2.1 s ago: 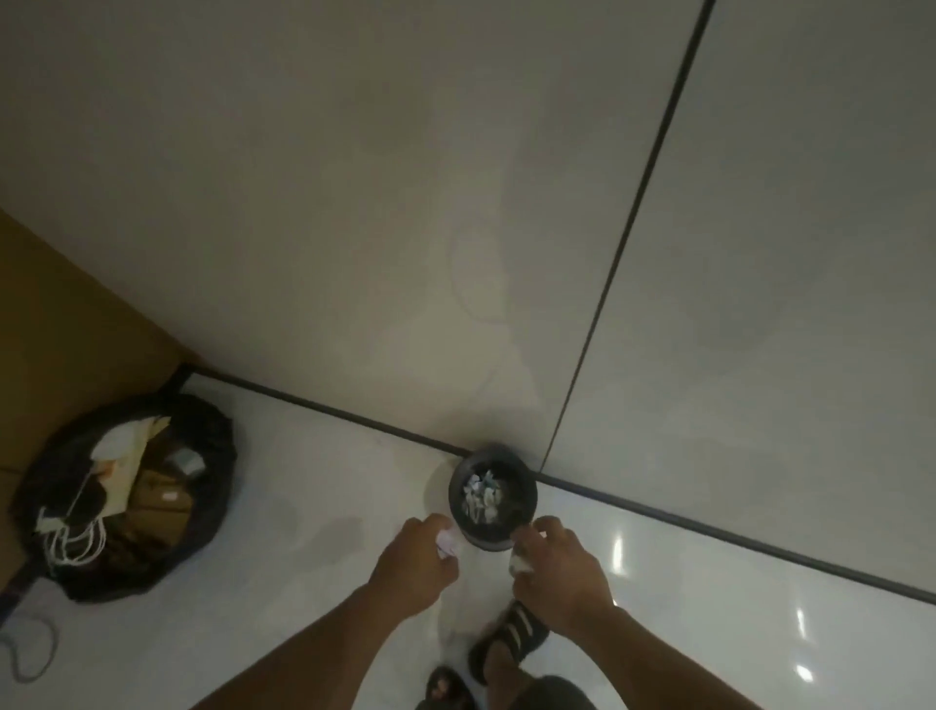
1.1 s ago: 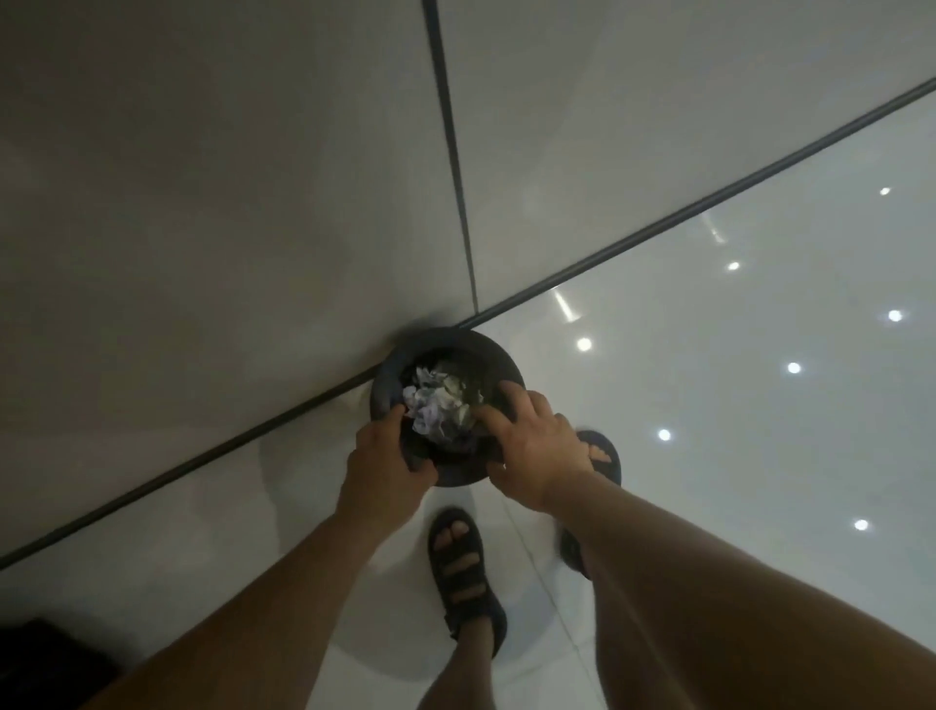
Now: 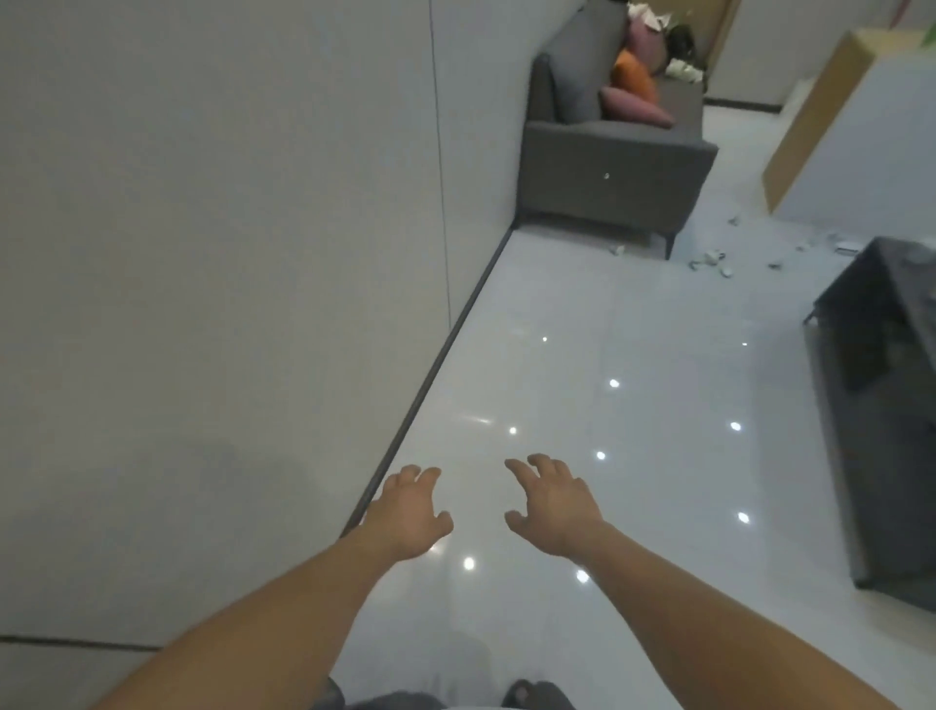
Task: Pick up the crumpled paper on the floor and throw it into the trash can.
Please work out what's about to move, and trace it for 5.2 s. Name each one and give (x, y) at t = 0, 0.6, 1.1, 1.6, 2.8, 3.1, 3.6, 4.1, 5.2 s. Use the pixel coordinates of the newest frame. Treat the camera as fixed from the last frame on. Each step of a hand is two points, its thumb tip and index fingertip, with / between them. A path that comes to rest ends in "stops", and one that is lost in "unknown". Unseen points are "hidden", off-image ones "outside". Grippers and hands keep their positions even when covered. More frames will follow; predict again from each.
crumpled blue and white paper cup: (617, 250) (617, 250) (617, 250) (617, 250) (617, 250) (617, 250) (617, 250) (618, 255) (703, 220)
left hand: (448, 511)/(434, 464) (557, 347)/(549, 323) (616, 259)/(609, 243) (666, 196)/(656, 187) (665, 141)/(654, 143) (639, 171)/(631, 174) (607, 242)/(601, 241) (610, 243)/(602, 245) (703, 221)/(700, 220)
right hand: (508, 509)/(511, 455) (598, 359)/(610, 331) (646, 273)/(659, 258) (700, 210)/(708, 199) (688, 158)/(688, 157) (659, 183)/(662, 183) (616, 249)/(618, 242) (618, 257)/(617, 256) (719, 236)/(727, 233)

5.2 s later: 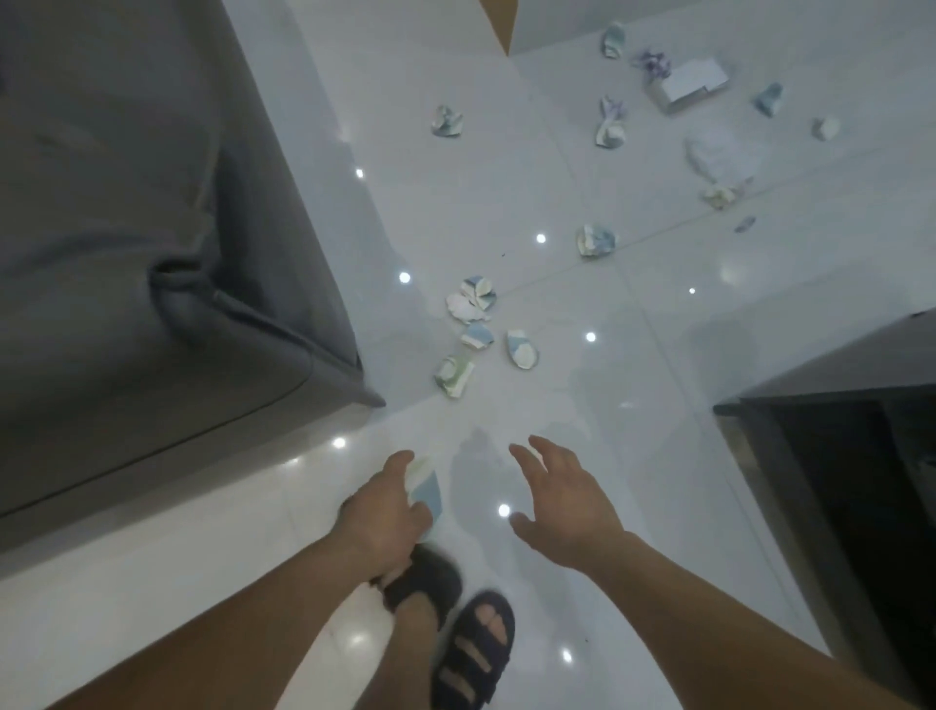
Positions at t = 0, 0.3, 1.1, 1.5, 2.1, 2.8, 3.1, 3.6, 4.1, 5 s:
crumpled blue and white paper cup: (424, 490) (416, 435) (428, 426) (409, 398) hidden hidden hidden hidden hidden hidden
crumpled green and white paper cup: (455, 375) (455, 375) (476, 421) (543, 412) hidden hidden hidden hidden hidden hidden
left hand: (424, 500)/(408, 446) (416, 442)/(403, 398) (435, 435)/(409, 400) (437, 418)/(363, 365) unknown
right hand: (506, 504)/(514, 435) (470, 423)/(467, 368) (487, 432)/(477, 400) (567, 432)/(522, 369) unknown

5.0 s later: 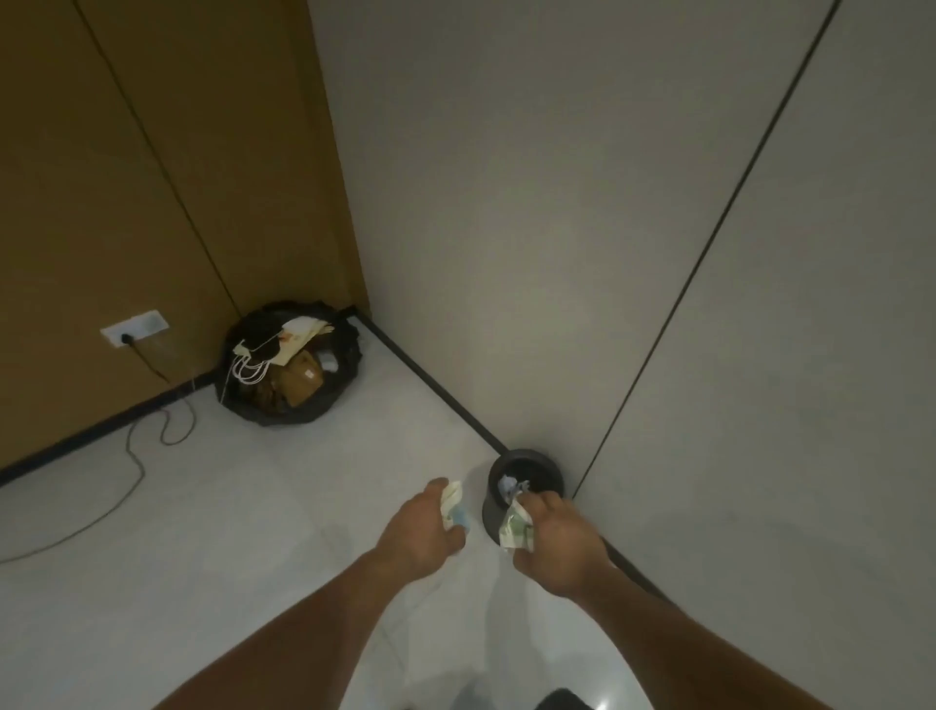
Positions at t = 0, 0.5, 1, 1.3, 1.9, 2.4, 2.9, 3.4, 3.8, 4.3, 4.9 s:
crumpled blue and white paper cup: (453, 505) (516, 426) (526, 458) hidden hidden hidden hidden hidden hidden hidden hidden
crumpled green and white paper cup: (516, 527) (547, 463) (529, 481) hidden hidden hidden hidden hidden hidden hidden hidden
left hand: (464, 528)/(444, 481) (520, 438)/(520, 414) (524, 464)/(533, 446) (506, 484)/(519, 468) (524, 438)/(544, 424) (600, 535)/(640, 518) outside outside unknown
right hand: (513, 546)/(519, 490) (536, 472)/(553, 450) (523, 483)/(541, 476) (522, 486)/(550, 477) (537, 462)/(574, 465) (599, 581)/(660, 604) outside unknown

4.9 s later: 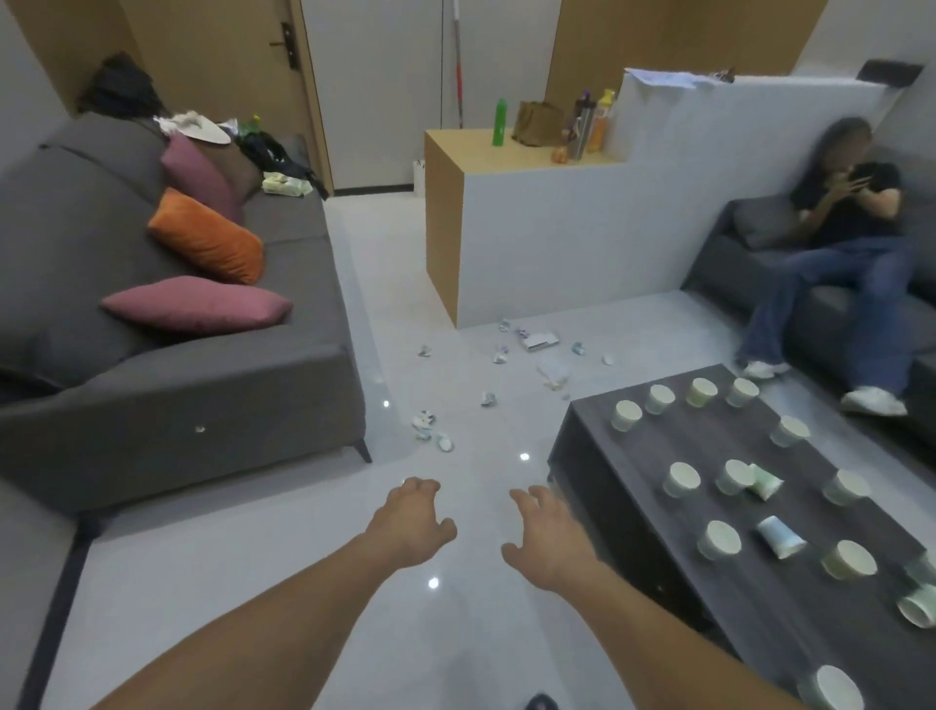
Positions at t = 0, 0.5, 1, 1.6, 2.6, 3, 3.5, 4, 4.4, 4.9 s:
flattened blue and white paper cup: (445, 442) (445, 442) (445, 442) (445, 442) (422, 451) (420, 463) (410, 412) (377, 343) (384, 350) (373, 483)
small crumpled blue and white paper: (423, 436) (423, 436) (423, 436) (423, 436) (423, 436) (426, 435) (424, 391) (407, 323) (391, 314) (370, 427)
left hand: (451, 520)/(433, 480) (479, 364)/(461, 352) (435, 331)/(421, 331) (422, 415)/(411, 419) (423, 440)/(418, 443) (421, 452)/(415, 454) (412, 401)/(405, 402) (382, 329)/(374, 333) (397, 334)/(382, 342) (389, 468)/(382, 483)
right hand: (502, 541)/(514, 486) (520, 369)/(520, 340) (465, 340)/(464, 325) (446, 422)/(439, 412) (432, 429)/(418, 425) (432, 437)/(421, 437) (432, 393)/(417, 394) (411, 321)/(392, 323) (400, 310)/(374, 316) (381, 416)/(349, 440)

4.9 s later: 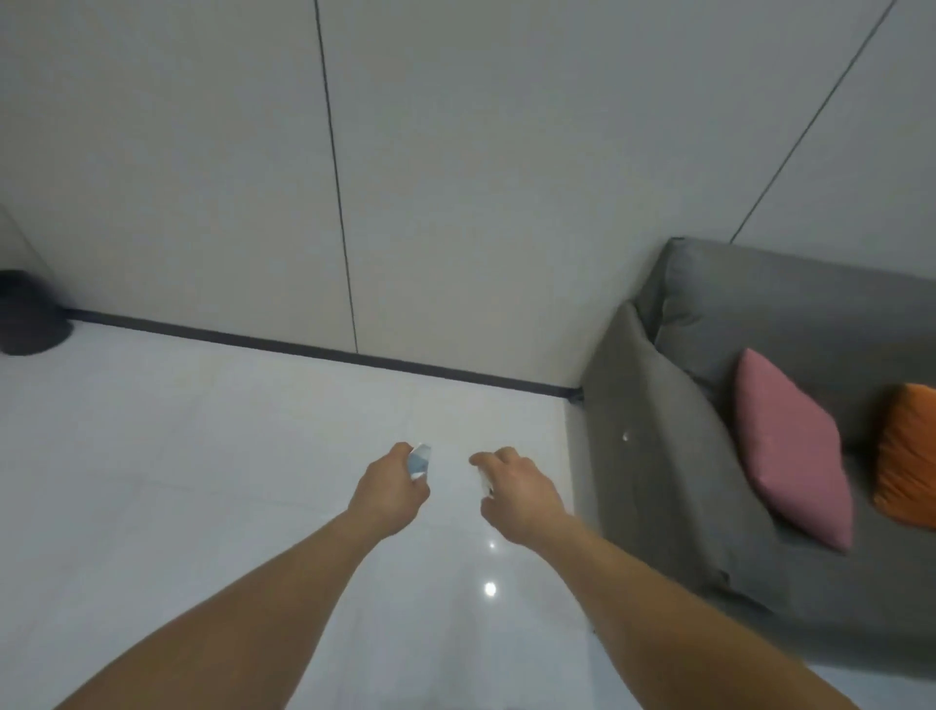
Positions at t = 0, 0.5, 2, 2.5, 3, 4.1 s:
flattened blue and white paper cup: (418, 461) (183, 403) outside outside outside outside
small crumpled blue and white paper: (486, 480) (257, 398) outside outside outside outside
left hand: (422, 474)/(412, 466) (182, 416)/(176, 411) outside outside outside outside
right hand: (494, 494)/(474, 453) (266, 407)/(242, 378) outside outside outside outside

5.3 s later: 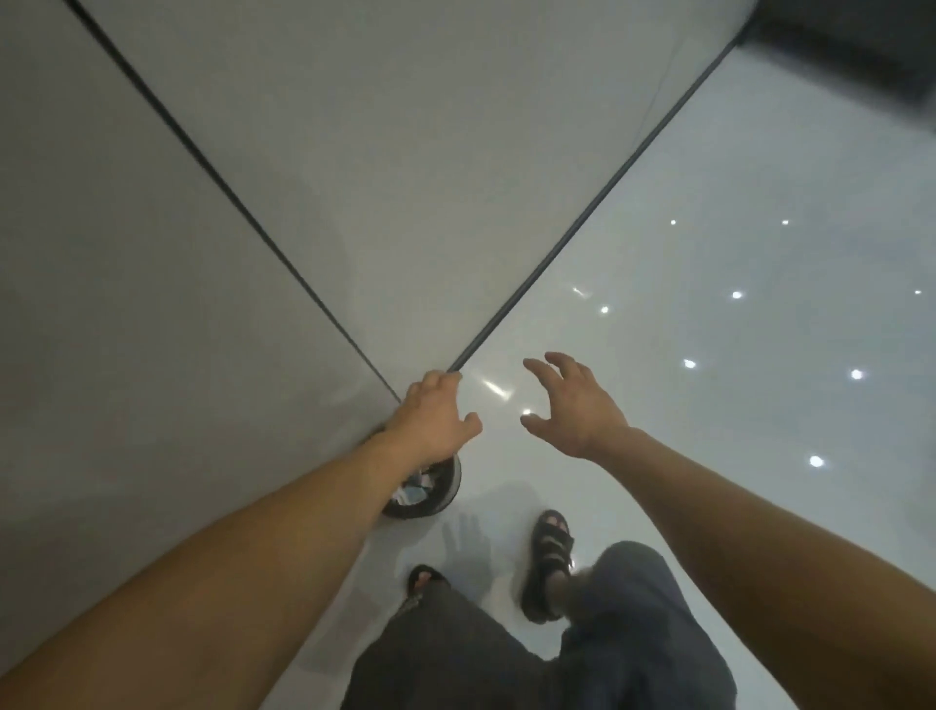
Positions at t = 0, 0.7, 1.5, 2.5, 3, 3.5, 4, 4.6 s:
left hand: (477, 411)/(454, 368) outside outside outside outside outside outside outside
right hand: (523, 413)/(531, 355) outside outside outside outside outside outside outside

